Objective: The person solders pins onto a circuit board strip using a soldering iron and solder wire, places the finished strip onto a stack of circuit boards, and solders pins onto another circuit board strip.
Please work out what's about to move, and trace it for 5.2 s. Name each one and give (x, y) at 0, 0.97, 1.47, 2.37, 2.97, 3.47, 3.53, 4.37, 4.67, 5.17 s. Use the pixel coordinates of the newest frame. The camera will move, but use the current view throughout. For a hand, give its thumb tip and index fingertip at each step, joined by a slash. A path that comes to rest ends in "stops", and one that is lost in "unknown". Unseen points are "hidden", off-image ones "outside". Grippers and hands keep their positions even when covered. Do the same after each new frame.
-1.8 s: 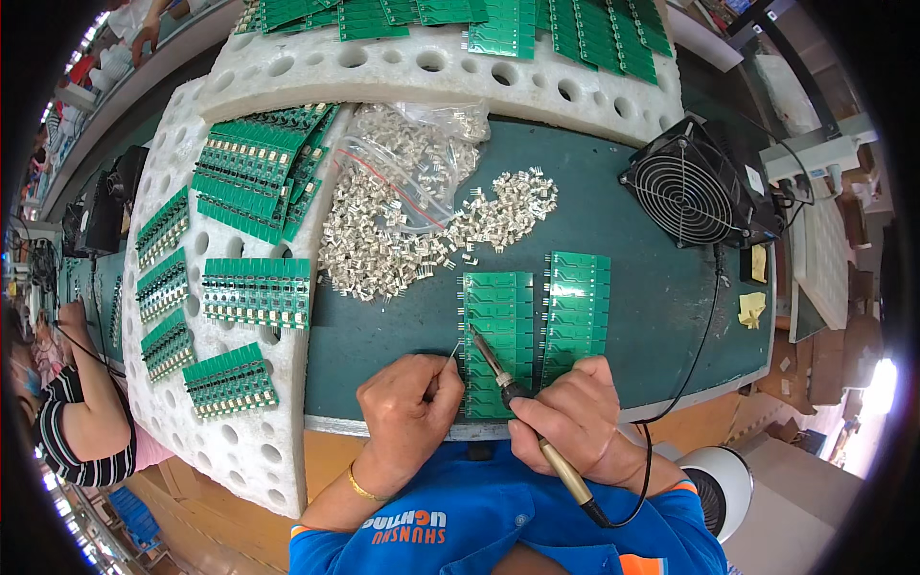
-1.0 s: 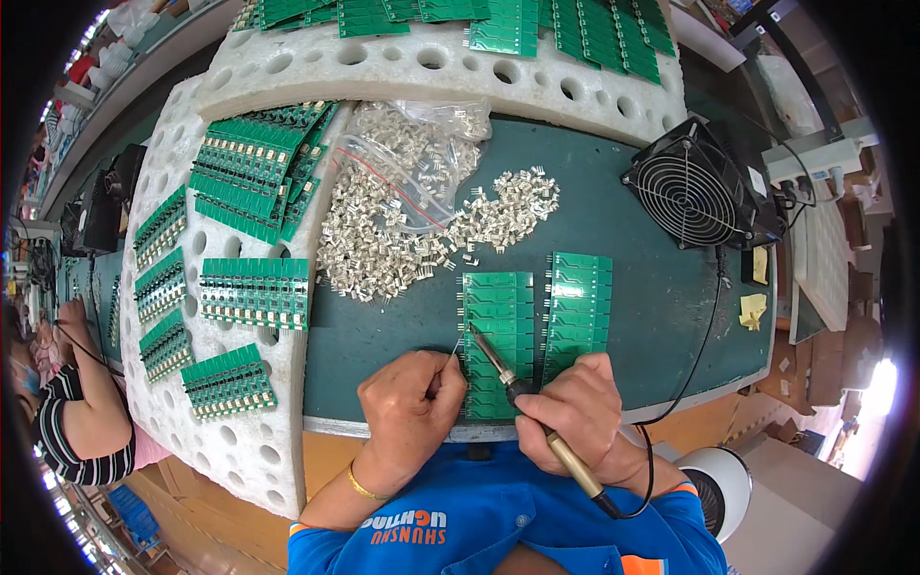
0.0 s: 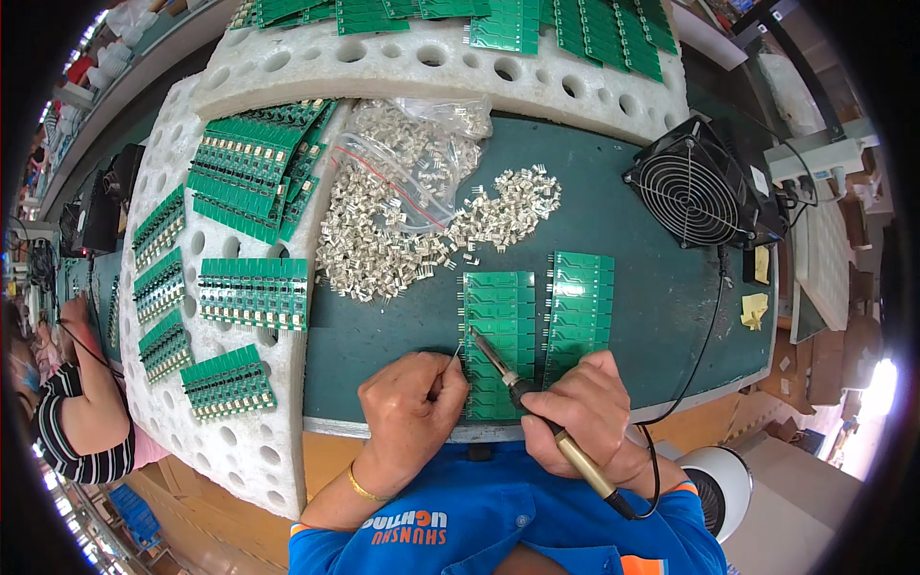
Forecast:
soldering iron with gold handle: (545, 423) (530, 432) (538, 427) (544, 431) (543, 432) (544, 433) (544, 433) (542, 434) (541, 434) (533, 441)
thin silver solder wire: (460, 346) (460, 347) (458, 349) (453, 352) (428, 356) (454, 361) stops
right hand: (522, 412)/(529, 400) (507, 433)/(517, 413) (517, 422)/(523, 405) (527, 424)/(528, 413) (527, 426)/(529, 414) (523, 419)/(526, 409) (523, 418)/(526, 409) unknown

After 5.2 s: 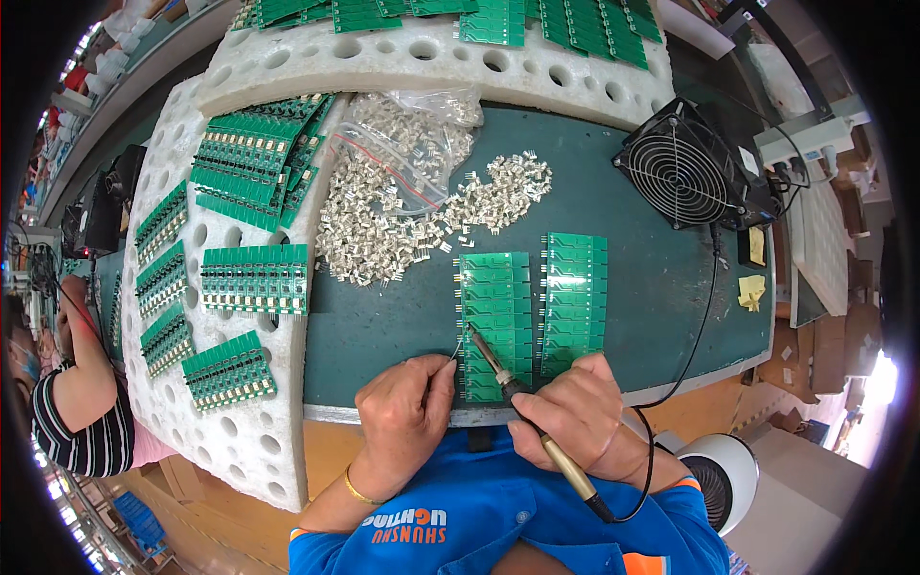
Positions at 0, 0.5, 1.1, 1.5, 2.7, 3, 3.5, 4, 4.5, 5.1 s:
right hand: (510, 418)/(517, 399) (505, 424)/(515, 404) (505, 422)/(512, 407) (516, 411)/(522, 395) (524, 417)/(528, 403) (523, 417)/(527, 403) (527, 409)/(530, 400) (529, 405)/(531, 397) (525, 408)/(529, 398) (521, 412)/(526, 401)

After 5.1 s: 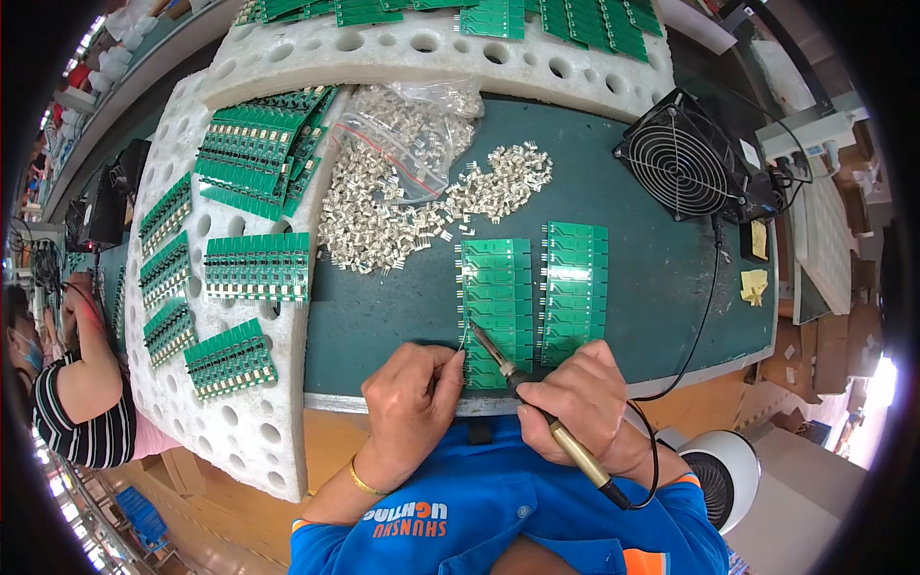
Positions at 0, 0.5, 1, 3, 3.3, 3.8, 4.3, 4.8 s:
soldering iron with gold handle: (542, 413) (532, 422) (528, 425) (556, 421) (549, 424) stops
thin silver solder wire: (464, 339) (464, 343) (464, 344) (439, 354) (455, 357) stops
left hand: (457, 356)/(449, 364) (459, 356)/(452, 364) (458, 355)/(451, 361) (423, 367)/(417, 368) (441, 375)/(439, 371) (448, 370)/(446, 370) stops
right hand: (521, 402)/(525, 390) (506, 419)/(518, 400) (500, 424)/(514, 404) (536, 415)/(540, 400) (528, 418)/(532, 405) (523, 414)/(527, 403) stops

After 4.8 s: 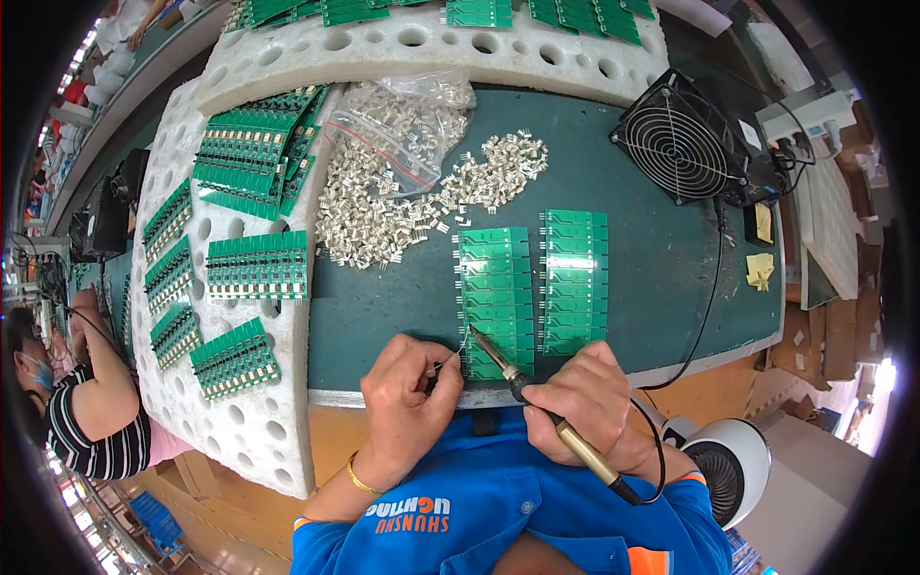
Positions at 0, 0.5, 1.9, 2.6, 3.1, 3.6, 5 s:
soldering iron with gold handle: (548, 414) (550, 411) (534, 424) (536, 423) (532, 428) (529, 430) (546, 418)
thin silver solder wire: (461, 345) (462, 345) (464, 340) (465, 341) (464, 343) hidden (432, 357)
right hand: (527, 402)/(529, 393) (529, 401)/(530, 390) (505, 425)/(521, 403) (510, 423)/(522, 401) (504, 431)/(518, 409) (501, 434)/(516, 414) (523, 420)/(531, 401)

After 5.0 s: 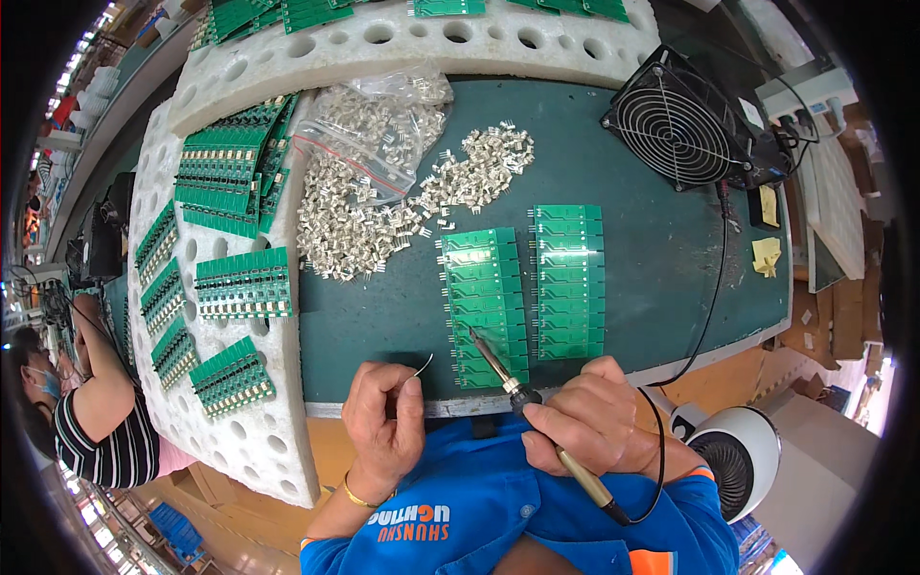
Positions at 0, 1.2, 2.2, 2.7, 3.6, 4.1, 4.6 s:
soldering iron with gold handle: (543, 425) (542, 437) (542, 435) (542, 434) (539, 442) stops
thin silver solder wire: (425, 365) (452, 366) stops
left hand: (412, 375)/(409, 380) (440, 377)/(435, 379) stops

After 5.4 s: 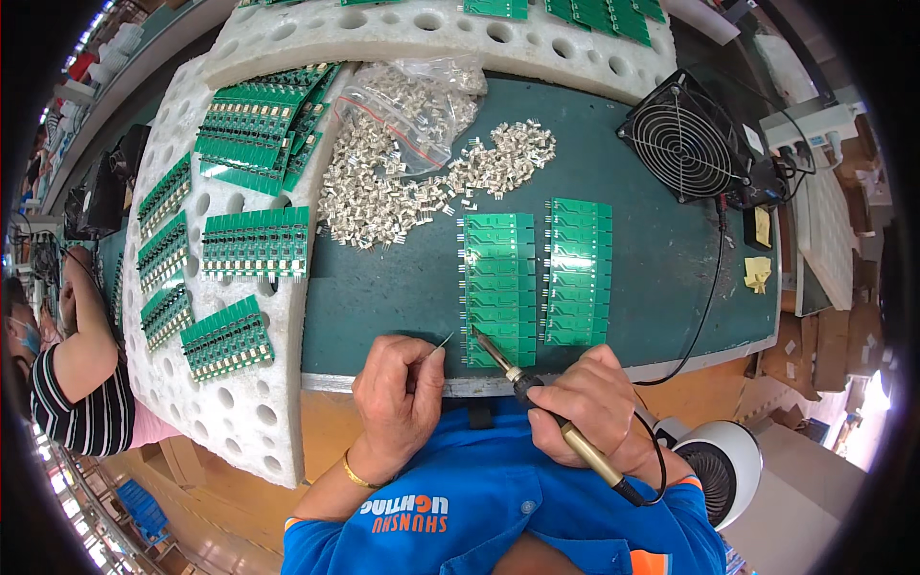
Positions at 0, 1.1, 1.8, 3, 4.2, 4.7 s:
soldering iron with gold handle: (551, 414) (548, 421) (547, 429) (578, 370) (582, 354) (602, 362)
left hand: (436, 350)/(426, 355) (445, 351)/(444, 350) (443, 350)/(439, 349) (449, 348)/(449, 343) (484, 367)/(467, 321) (486, 369)/(464, 316)
right hand: (528, 407)/(533, 393) (524, 415)/(532, 400) (531, 420)/(535, 412) (561, 384)/(559, 366) (564, 372)/(553, 359) (576, 376)/(569, 362)

